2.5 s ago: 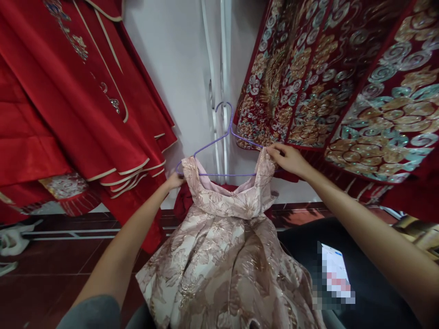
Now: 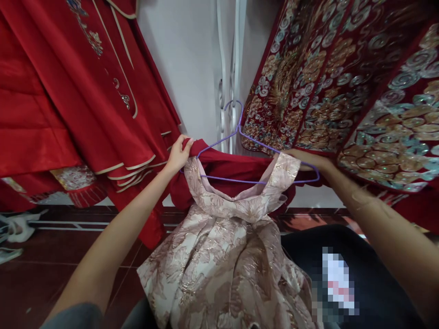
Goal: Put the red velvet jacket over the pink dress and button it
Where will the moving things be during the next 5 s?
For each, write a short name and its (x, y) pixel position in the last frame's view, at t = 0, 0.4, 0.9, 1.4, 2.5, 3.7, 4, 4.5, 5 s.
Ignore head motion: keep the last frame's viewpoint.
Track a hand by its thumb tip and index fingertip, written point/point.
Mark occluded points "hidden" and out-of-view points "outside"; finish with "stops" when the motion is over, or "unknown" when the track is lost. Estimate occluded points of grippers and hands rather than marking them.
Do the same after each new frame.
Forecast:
pink brocade dress: (228, 251) (227, 253) (226, 276) stops
red velvet jacket: (232, 171) (240, 172) (241, 170) (239, 170) (237, 181) (235, 183) (236, 182) (236, 183) (232, 179)
left hand: (193, 139)/(192, 143) (189, 137)/(188, 141) (185, 143)/(183, 142) (189, 170)/(186, 168) (227, 191)/(222, 190) (234, 186)/(236, 184) (235, 186)/(237, 186) (230, 207)/(232, 188) (221, 224)/(227, 203)

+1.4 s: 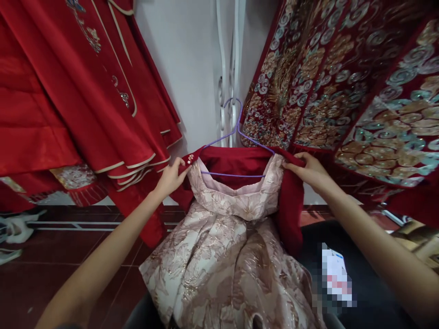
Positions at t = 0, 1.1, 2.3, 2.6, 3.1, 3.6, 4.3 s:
red velvet jacket: (240, 166) (238, 177) stops
left hand: (190, 167)/(186, 165) (228, 188)/(223, 186) (235, 182)/(236, 181) (236, 183)/(238, 183) (231, 203)/(233, 184) (222, 220)/(228, 199) (212, 208)/(214, 206)
right hand: (282, 164)/(292, 160) (239, 183)/(237, 177) (237, 179)/(240, 169) (238, 181)/(238, 169) (234, 212)/(237, 182) (261, 189)/(261, 186) (216, 200)/(214, 194)

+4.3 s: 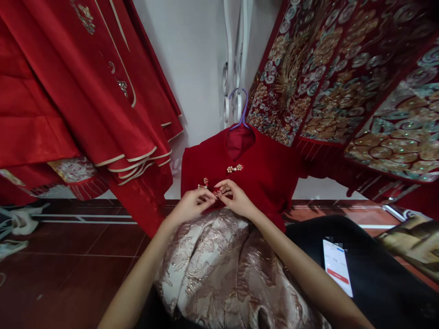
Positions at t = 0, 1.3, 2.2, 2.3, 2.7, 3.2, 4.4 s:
left hand: (215, 203)/(217, 201) (211, 193)/(209, 186) (209, 191)/(208, 186) (207, 195)/(207, 192) (200, 211)/(205, 204) (210, 214)/(214, 209) (211, 213)/(211, 211)
right hand: (220, 195)/(217, 189) (216, 187)/(213, 182) (221, 188)/(216, 185) (230, 192)/(225, 190) (239, 206)/(235, 205) (232, 211)/(232, 206) (217, 207)/(216, 207)

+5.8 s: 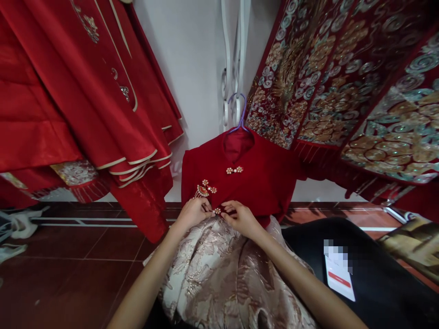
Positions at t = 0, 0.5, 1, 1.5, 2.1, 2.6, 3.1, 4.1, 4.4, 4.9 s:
pink brocade dress: (230, 269) (230, 269) (230, 269) (230, 269) (230, 269) (230, 269) (230, 269) (239, 262) (234, 255) (236, 259)
red velvet jacket: (239, 174) (238, 174) (238, 173) (239, 173) (242, 174) (242, 178) (238, 158) (240, 158) (237, 168) (203, 178)
left hand: (215, 215)/(211, 212) (216, 213)/(211, 210) (210, 187)/(211, 188) (216, 183)/(219, 185) (237, 172)/(236, 171) (238, 170)/(238, 170) (208, 166)/(206, 169) (202, 160)/(201, 163) (195, 152)/(196, 157) (193, 155)/(193, 156)
right hand: (223, 214)/(221, 207) (221, 217)/(220, 210) (234, 219)/(233, 213) (235, 223)/(234, 218) (251, 221)/(253, 218) (257, 179)/(255, 175) (248, 170)/(263, 159) (274, 159)/(283, 145) (278, 159)/(279, 160) (290, 153)/(287, 152)

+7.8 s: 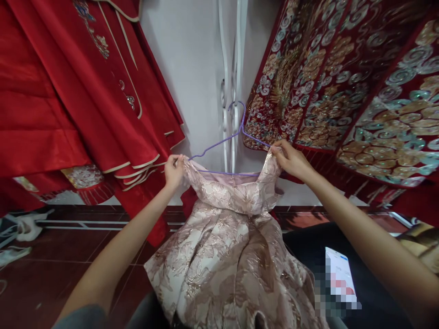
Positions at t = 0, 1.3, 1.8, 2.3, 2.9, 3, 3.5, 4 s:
red velvet jacket: (189, 201) hidden (223, 160) (223, 161) (236, 166) (236, 166) (241, 168) (243, 168)
right hand: (272, 149)/(271, 150) (278, 154)/(273, 154) (286, 145)/(274, 160) (248, 171)/(248, 173) unknown

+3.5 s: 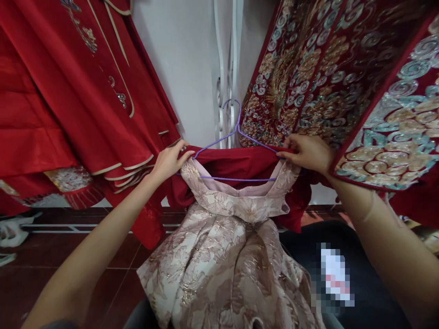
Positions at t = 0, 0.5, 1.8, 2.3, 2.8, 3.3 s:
red velvet jacket: (237, 169) (239, 169) (236, 179) stops
left hand: (194, 152)/(189, 146) (195, 155)/(189, 147) (226, 184)/(224, 179) (228, 185)/(229, 181) (231, 186)/(233, 183) (233, 184)/(235, 184)
right hand: (277, 153)/(283, 149) (299, 154)/(308, 152) (237, 184)/(235, 182) (235, 179)/(231, 177) (235, 182)/(234, 178) (238, 182)/(234, 172)

